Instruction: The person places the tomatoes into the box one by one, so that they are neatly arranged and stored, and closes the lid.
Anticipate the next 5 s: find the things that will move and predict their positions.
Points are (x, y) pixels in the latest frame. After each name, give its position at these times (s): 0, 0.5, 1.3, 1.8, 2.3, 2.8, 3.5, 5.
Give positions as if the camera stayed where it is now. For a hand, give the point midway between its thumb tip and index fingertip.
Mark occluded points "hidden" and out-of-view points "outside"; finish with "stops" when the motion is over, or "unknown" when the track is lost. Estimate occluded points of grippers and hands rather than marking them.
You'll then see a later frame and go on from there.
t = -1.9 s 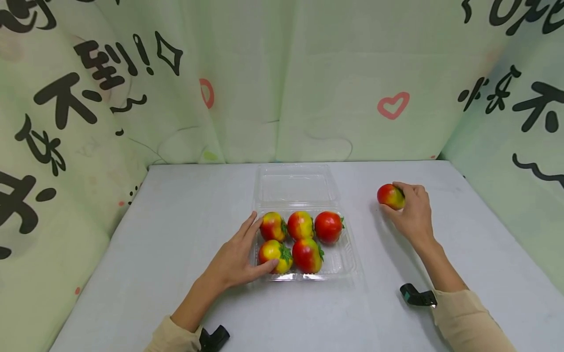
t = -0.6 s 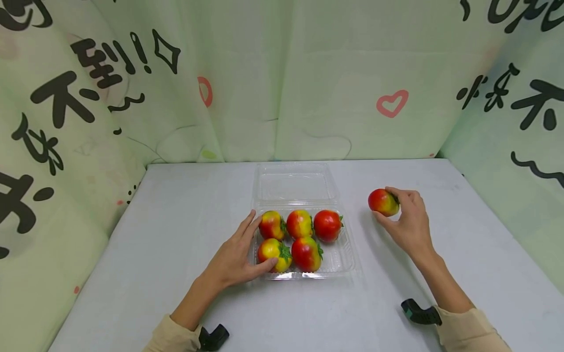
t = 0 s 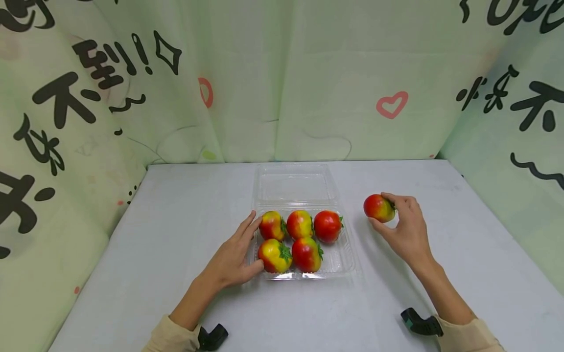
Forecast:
red and yellow tomato: (379, 208) (375, 212) (365, 215) (358, 221) (355, 227) (351, 234) (340, 244) (334, 250)
right hand: (382, 208) (378, 211) (368, 215) (365, 222) (361, 228) (356, 233) (346, 243) (338, 249)

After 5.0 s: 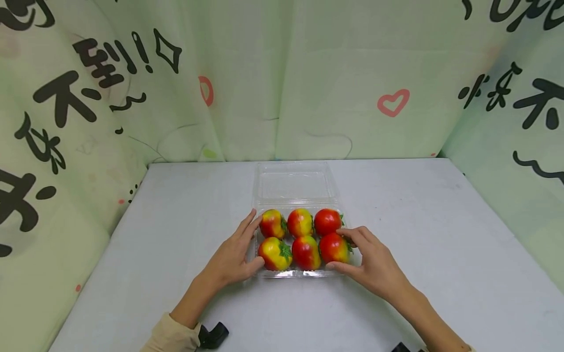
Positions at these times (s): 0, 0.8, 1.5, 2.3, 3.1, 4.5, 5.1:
red and yellow tomato: (334, 249) (330, 228) stops
clear plastic box with hinged lid: (301, 233) (301, 233) (301, 233) (301, 233) (301, 234) (302, 217) (302, 208)
left hand: (271, 234) (266, 219) (255, 199) (258, 188) (262, 185) (264, 175) (265, 179)
right hand: (338, 248) (346, 220) (344, 202) (345, 184) (343, 184) (349, 173) (350, 177)

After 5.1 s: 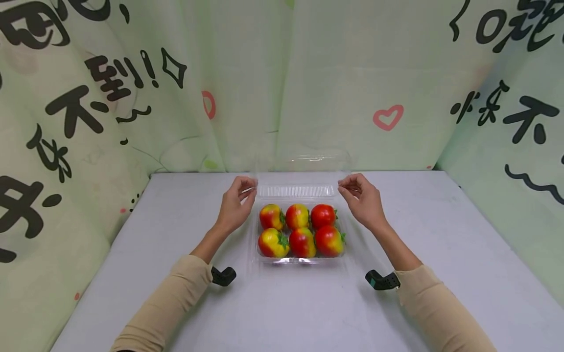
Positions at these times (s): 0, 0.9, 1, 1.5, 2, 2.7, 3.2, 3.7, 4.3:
left hand: (264, 189) (260, 202) (260, 203) (262, 215) (262, 227) (262, 236) (266, 254) stops
right hand: (347, 187) (353, 203) (355, 204) (361, 214) (360, 231) (354, 238) (351, 253) stops

